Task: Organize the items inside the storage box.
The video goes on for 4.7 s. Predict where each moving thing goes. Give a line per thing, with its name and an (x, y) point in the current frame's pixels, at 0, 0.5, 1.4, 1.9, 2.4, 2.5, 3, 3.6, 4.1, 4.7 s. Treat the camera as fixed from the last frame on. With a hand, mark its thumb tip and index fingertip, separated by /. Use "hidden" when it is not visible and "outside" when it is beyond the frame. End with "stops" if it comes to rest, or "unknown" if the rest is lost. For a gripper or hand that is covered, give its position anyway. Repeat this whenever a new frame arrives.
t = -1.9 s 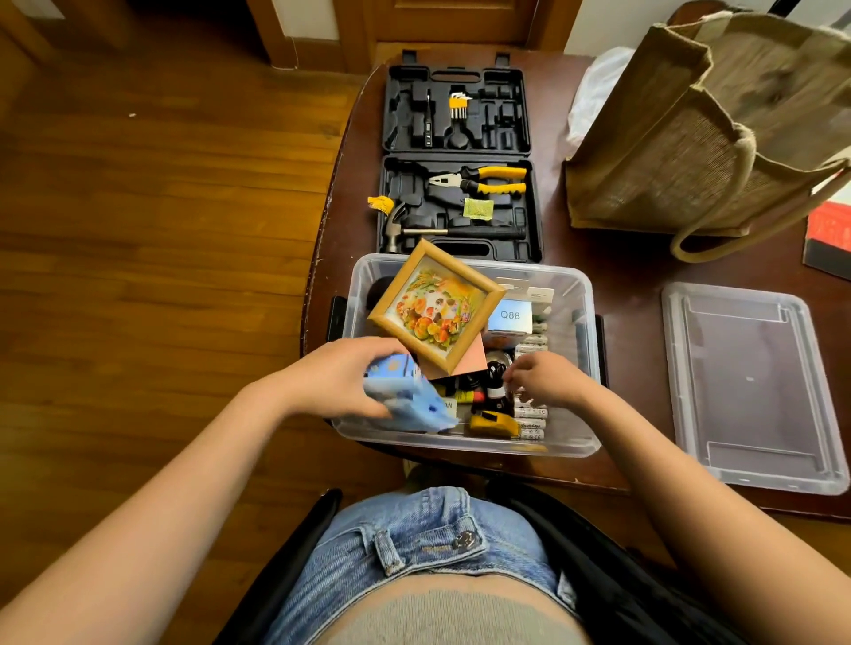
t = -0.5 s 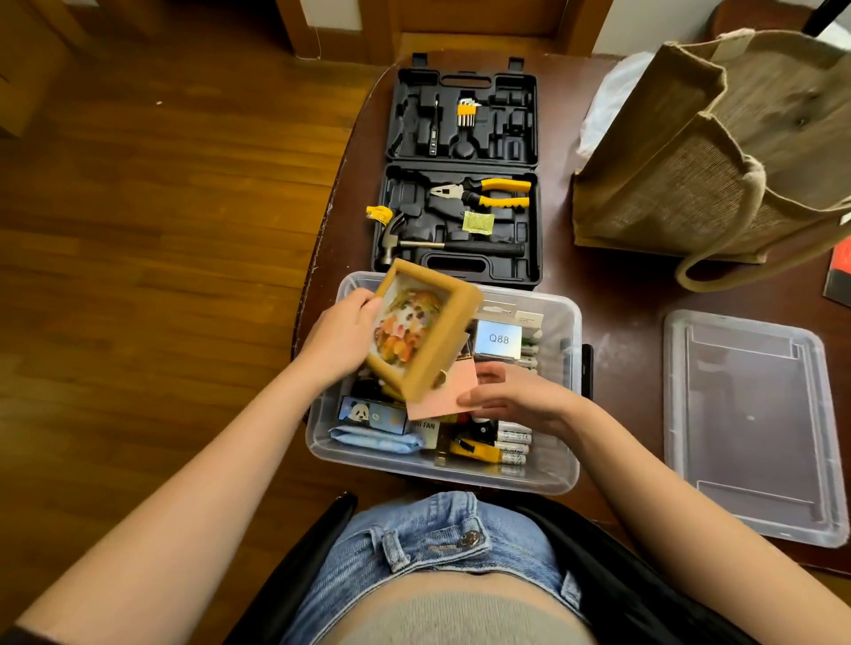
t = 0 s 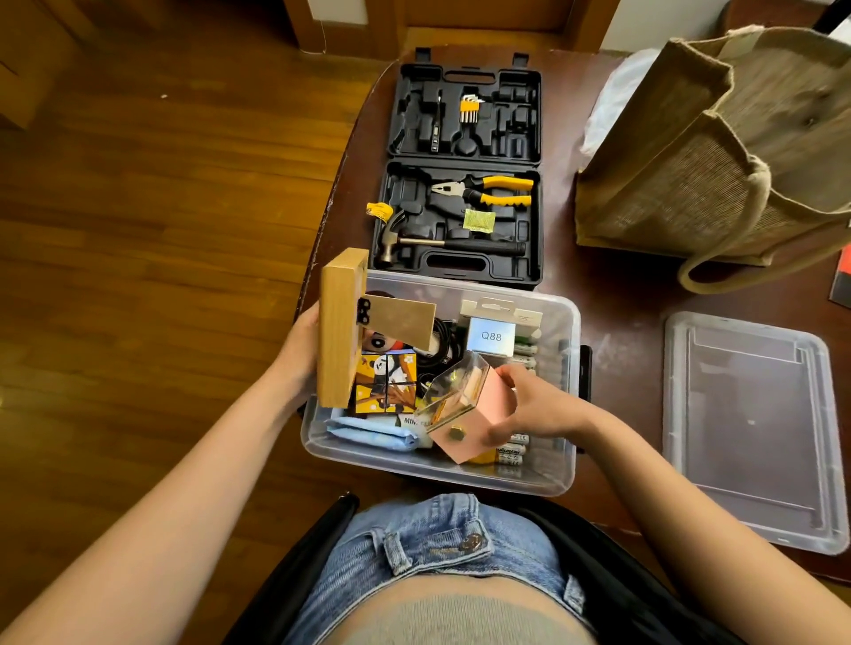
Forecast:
wooden picture frame: (368, 322) (320, 315) (355, 309) (368, 313) (382, 323) (391, 331) (386, 333) (377, 330) (376, 331) (364, 329)
pink music box with clear lid: (465, 407) (454, 406) (437, 400) (442, 395) (365, 413) (367, 414) (372, 395) stops
black cable bundle with white band: (477, 415) (477, 415) (477, 415) (477, 415) (477, 415) (477, 415) (465, 397) (475, 416) (447, 434) (454, 426)
right hand: (483, 440)/(485, 378) (469, 442)/(480, 380) (446, 411)/(451, 399) (456, 381)/(447, 403) (365, 398)/(381, 419) (364, 397)/(364, 387) (458, 396)/(463, 387) (485, 404)/(485, 400) (463, 434)/(455, 434) (450, 381)/(436, 334)

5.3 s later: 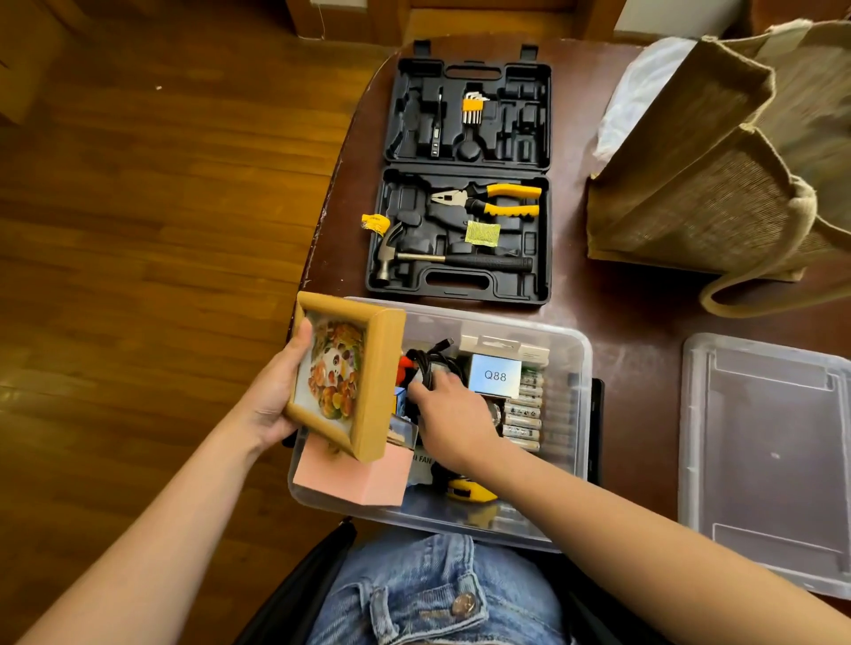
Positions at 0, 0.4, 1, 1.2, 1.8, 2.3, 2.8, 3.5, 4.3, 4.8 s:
wooden picture frame: (343, 374) (312, 357) (301, 343) (304, 348) (307, 350) (329, 357) (340, 352) (354, 352) (392, 351) (384, 355)
cartoon boy figurine in red shirt: (406, 370) (374, 341) (432, 401) (429, 388) (397, 353) (438, 389) stops
coiled black cable with white plug: (433, 366) (412, 350) (412, 350) (412, 350) hidden hidden hidden hidden hidden hidden
left hand: (318, 334)/(355, 334) (286, 321)/(340, 330) (265, 310)/(316, 311) (268, 314)/(318, 314) (273, 313)/(320, 312) (296, 311)/(338, 318) (309, 310)/(347, 318) (326, 308)/(356, 315) (367, 309)/(380, 322) (357, 316)/(370, 326)
right hand: (424, 407)/(411, 378) (338, 366)/(376, 333) (429, 435)/(422, 371) (424, 422)/(426, 356) (392, 388)/(416, 333) (530, 401)/(533, 386) (498, 396)/(507, 355) (517, 395)/(491, 354) (503, 416)/(479, 390) (511, 464)/(508, 460)

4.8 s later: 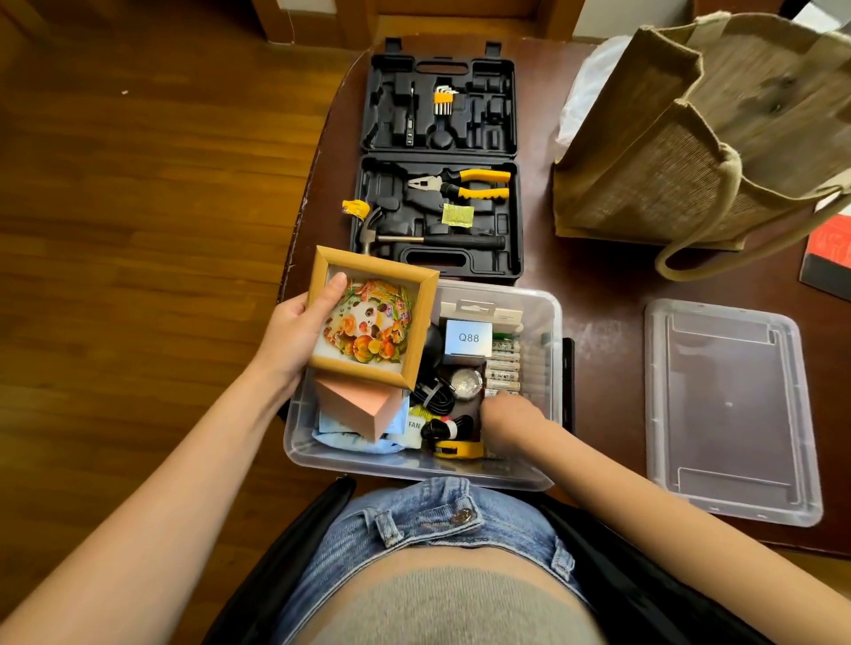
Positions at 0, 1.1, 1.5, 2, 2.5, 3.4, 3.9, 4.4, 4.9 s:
wooden picture frame: (371, 318) (372, 319) (372, 319) (373, 320) (371, 321) (373, 319) (373, 320) (370, 315) (414, 328)
left hand: (345, 278)/(356, 293) (346, 281)/(359, 294) (347, 282)/(359, 295) (349, 282)/(360, 295) (348, 282)/(360, 295) (349, 280)/(361, 294) (350, 281)/(361, 294) (342, 279)/(355, 289) (389, 312)/(390, 308)
right hand: (493, 424)/(491, 422) (491, 417)/(493, 396) (493, 430)/(487, 388) (492, 404)/(483, 350) (499, 395)/(497, 340) (484, 432)/(493, 406) (484, 427)/(494, 403) (491, 405)/(476, 408) (490, 376)/(469, 348)

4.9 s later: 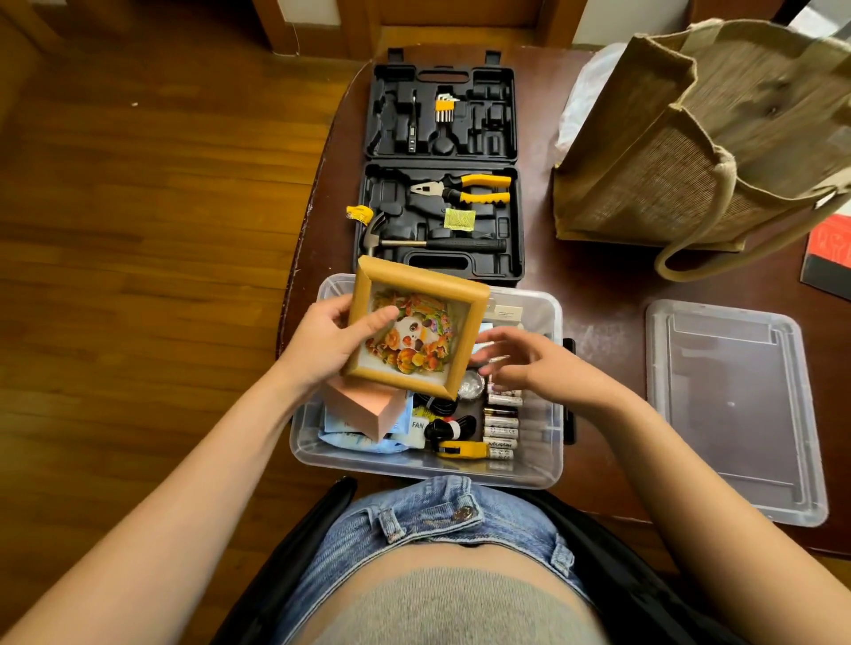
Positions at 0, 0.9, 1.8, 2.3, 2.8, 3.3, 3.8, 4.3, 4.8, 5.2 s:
wooden picture frame: (416, 328) (373, 315) (298, 296) (297, 290) (336, 292) (454, 370) (468, 405) (472, 406) (471, 415) (471, 423)
blue tissue packs: (362, 438) (362, 438) (362, 438) (362, 438) (362, 438) (362, 438) (362, 438) (397, 426) (403, 421) (401, 418)
yellow tape measure: (463, 450) (450, 442) (378, 304) (369, 286) (360, 303) (351, 322) stops
black cable bundle with white band: (451, 430) (437, 426) (402, 291) (395, 289) (381, 299) (366, 310) (366, 310) (366, 310) hidden hidden
left hand: (392, 313)/(393, 309) (350, 291)/(353, 294) (257, 288)/(284, 285) (258, 282)/(286, 277) (302, 271)/(322, 272) (459, 351)/(439, 356) (432, 362)/(425, 352) (387, 424)/(382, 445) (399, 446)/(390, 464) (397, 443)/(383, 453)
right hand: (492, 375)/(471, 348) (458, 440)/(446, 408) (373, 305)/(396, 324) (360, 303)/(371, 303) (443, 359)/(440, 375) (501, 310)/(465, 352) (491, 394)/(480, 377) (510, 393)/(501, 378) (506, 405)/(498, 388) (513, 419)/(503, 401)

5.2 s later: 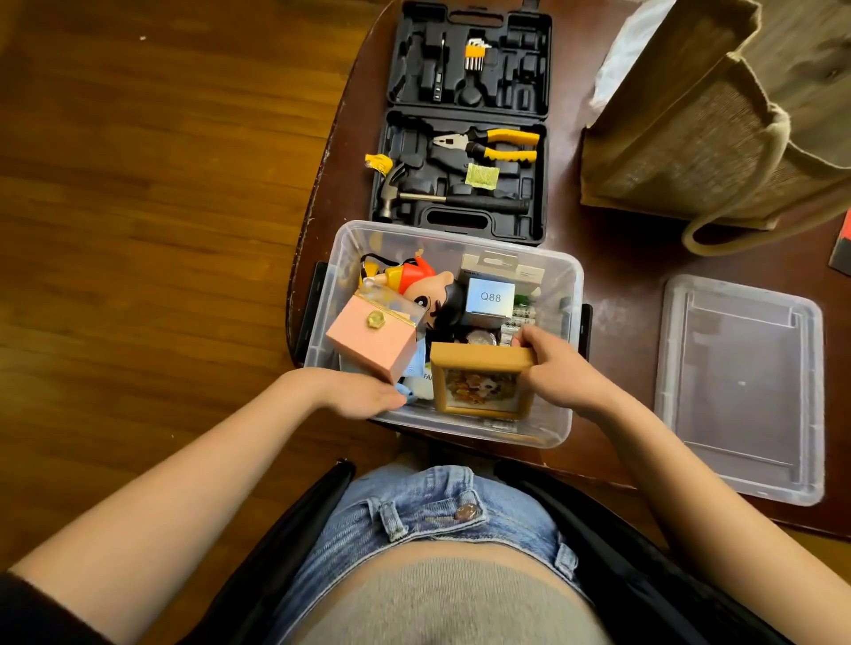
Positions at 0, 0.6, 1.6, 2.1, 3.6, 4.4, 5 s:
wooden picture frame: (481, 380) (480, 382) (456, 385) (449, 398) stops
blue tissue packs: (410, 372) (412, 371) (389, 360) stops
left hand: (405, 395)/(390, 404) (413, 402)/(407, 408) (391, 394)/(411, 378) (389, 395)/(378, 403) (416, 389)/(408, 399) (418, 382)/(413, 385) (402, 383)/(357, 409)
right hand: (524, 379)/(516, 360) (529, 387)/(521, 364) (496, 401)/(490, 373) (479, 421)/(479, 394) (521, 400)/(514, 407) (496, 375)/(507, 386) (462, 369)/(460, 381)

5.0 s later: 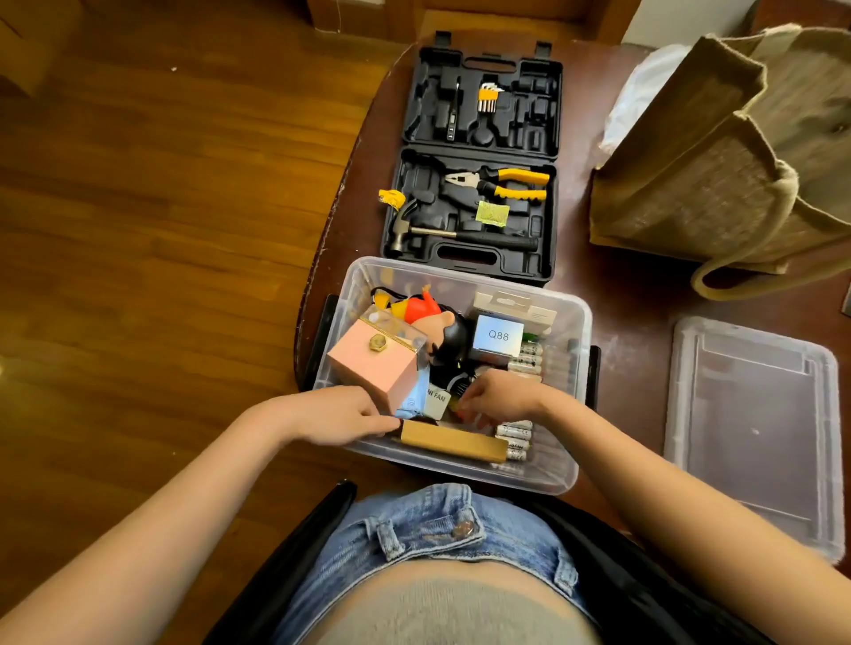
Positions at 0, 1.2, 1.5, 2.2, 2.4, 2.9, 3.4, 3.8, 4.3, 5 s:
pink music box with clear lid: (378, 358) (379, 338) (393, 317) (345, 307) (333, 306) (309, 281) (368, 293) (357, 292) (328, 295) (311, 295)
blue tissue packs: (410, 396) (410, 396) (410, 396) (360, 384) (358, 385) (374, 362) (494, 397) (463, 402) (432, 412) (432, 412)
round black object: hidden hidden hidden hidden hidden (355, 389) (355, 389) (355, 389) (354, 386) (440, 309)
left hand: (404, 422)/(358, 447) (376, 334)/(363, 281) (374, 324)/(356, 272) (313, 302)/(326, 284) (303, 300)/(319, 281) (273, 275)/(300, 259) (336, 282)/(362, 265) (325, 284)/(348, 266) (293, 291)/(316, 268) (276, 292)/(302, 273)
right hand: (465, 406)/(463, 417) (445, 318)/(447, 344) (422, 386)/(431, 398) (366, 380)/(357, 361) (360, 381)/(356, 366) (396, 379)/(380, 321) (505, 400)/(486, 357) (493, 385)/(505, 325) (360, 392)/(368, 389) (426, 326)/(445, 294)

